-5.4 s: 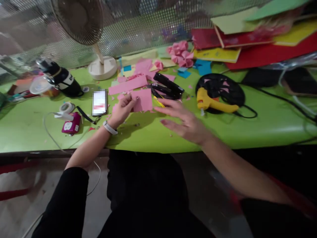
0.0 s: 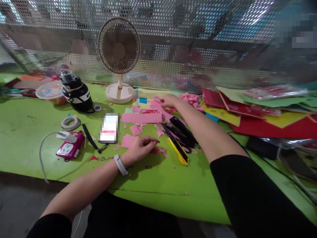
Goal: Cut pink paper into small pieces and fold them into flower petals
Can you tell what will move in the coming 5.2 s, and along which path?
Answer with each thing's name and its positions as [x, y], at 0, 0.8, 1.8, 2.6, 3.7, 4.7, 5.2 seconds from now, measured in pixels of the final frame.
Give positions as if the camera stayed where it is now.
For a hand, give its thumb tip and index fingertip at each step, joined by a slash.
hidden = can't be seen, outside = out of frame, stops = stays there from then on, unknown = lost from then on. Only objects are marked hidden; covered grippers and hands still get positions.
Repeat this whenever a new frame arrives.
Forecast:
pink paper piece with rounded petal shape: hidden [150, 128] [155, 134] [156, 137] [158, 138] [157, 136] [162, 136]
left hand: [160, 143]/[159, 144] [145, 125]/[146, 127] [154, 132]/[158, 133] [160, 144]/[159, 141] [158, 143]/[155, 137] [156, 142]/[154, 129] [156, 142]/[154, 128]

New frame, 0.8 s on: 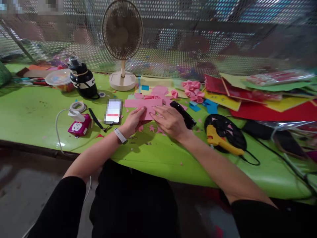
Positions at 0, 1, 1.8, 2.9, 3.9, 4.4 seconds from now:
pink paper piece with rounded petal shape: [151, 109] [155, 114] [156, 117] [157, 117] [156, 116] [160, 115]
left hand: [145, 107]/[146, 109] [153, 111]/[157, 113] [159, 121]/[158, 121] [157, 121]/[155, 117] [155, 121]/[154, 111] [155, 120]/[154, 109]
right hand: [155, 119]/[148, 117] [158, 116]/[158, 119] [157, 119]/[160, 120] [163, 112]/[166, 121] [159, 120]/[162, 123] [160, 121]/[160, 121]

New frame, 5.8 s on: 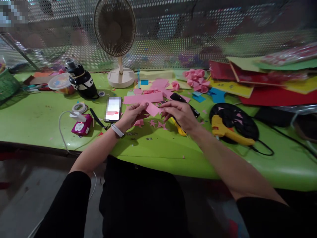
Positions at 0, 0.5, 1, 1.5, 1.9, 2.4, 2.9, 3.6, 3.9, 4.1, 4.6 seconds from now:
pink paper piece with rounded petal shape: [153, 109] [154, 111] [156, 111] [156, 113] [155, 113] [156, 113] [158, 114] [155, 113] [155, 112] [154, 112] [150, 105]
left hand: [149, 105]/[149, 108] [152, 112]/[149, 114] [155, 114]/[156, 113] [157, 116]/[158, 114] [156, 114]/[158, 115] [155, 114]/[157, 115] [156, 115]/[157, 117] [158, 116]/[154, 119] [157, 116]/[154, 118] [158, 118]/[154, 119] [152, 108]/[149, 111]
right hand: [160, 110]/[158, 111] [158, 119]/[152, 118] [156, 112]/[156, 112] [156, 112]/[157, 112] [156, 112]/[157, 113] [157, 111]/[159, 112] [159, 109]/[161, 113] [155, 112]/[156, 119] [155, 112]/[161, 119] [155, 112]/[162, 120] [184, 91]/[185, 101]

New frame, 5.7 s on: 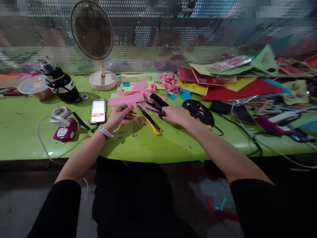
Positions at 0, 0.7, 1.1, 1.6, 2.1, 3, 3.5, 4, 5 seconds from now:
black-handled scissors: [156, 110] [156, 109] [156, 112] [157, 117] [147, 109] [144, 115] stops
right hand: [163, 117]/[163, 115] [164, 117]/[164, 116] [161, 122]/[162, 117] [162, 123]/[166, 122] [147, 115]/[152, 114] [143, 123]/[146, 120] stops

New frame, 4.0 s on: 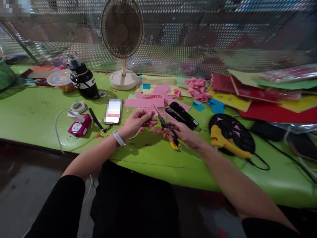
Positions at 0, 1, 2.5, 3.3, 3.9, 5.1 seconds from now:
pink paper piece with rounded petal shape: [151, 112] [152, 112] [153, 114] [153, 116] [148, 107] [136, 103]
black-handled scissors: [164, 123] [164, 122] [164, 121] [164, 122] [165, 121] [150, 111]
left hand: [154, 113]/[152, 117] [154, 113]/[152, 116] [153, 113]/[152, 115] [153, 113]/[151, 116] [145, 103]/[145, 108] [142, 105]/[140, 101]
right hand: [161, 130]/[164, 130] [161, 131]/[166, 129] [163, 129]/[168, 130] [164, 130]/[168, 130] [163, 126]/[167, 127] [148, 108]/[148, 109]

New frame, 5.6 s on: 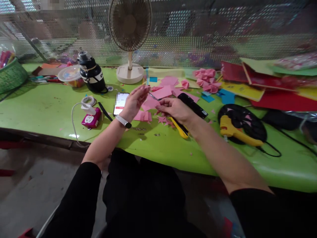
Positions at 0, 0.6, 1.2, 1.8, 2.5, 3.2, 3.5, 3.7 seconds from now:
pink paper piece with rounded petal shape: [150, 110] [154, 128] stops
small pink paper rectangle: [143, 116] [143, 116] [144, 110] [144, 114] [162, 105] [165, 106] stops
left hand: [146, 89]/[148, 86] [139, 117]/[139, 110] [145, 110]/[142, 108] [148, 108]/[143, 111] [162, 105]/[159, 109] [166, 109]/[166, 110] stops
right hand: [153, 108]/[157, 107] [156, 125]/[160, 125] [161, 116]/[160, 113] [162, 113]/[156, 109] [164, 111]/[159, 110] [167, 106]/[167, 107] stops

